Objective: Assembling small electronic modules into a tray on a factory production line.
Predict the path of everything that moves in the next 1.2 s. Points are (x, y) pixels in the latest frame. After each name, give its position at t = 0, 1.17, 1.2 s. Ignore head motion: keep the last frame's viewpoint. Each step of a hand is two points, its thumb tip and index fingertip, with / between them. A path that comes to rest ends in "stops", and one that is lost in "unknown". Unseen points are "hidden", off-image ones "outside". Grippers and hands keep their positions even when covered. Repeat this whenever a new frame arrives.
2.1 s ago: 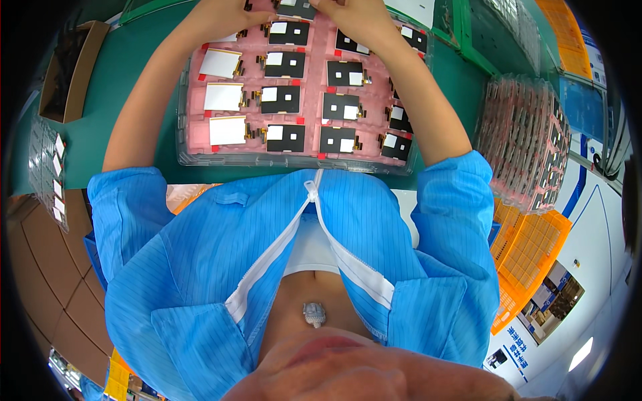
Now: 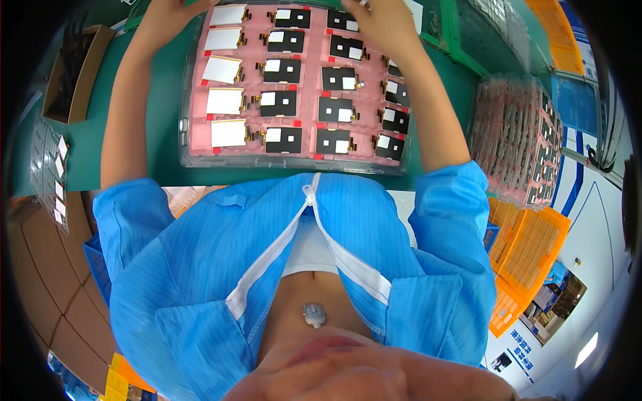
left hand: (217, 3)/outside outside outside
right hand: (350, 2)/(349, 1) outside outside

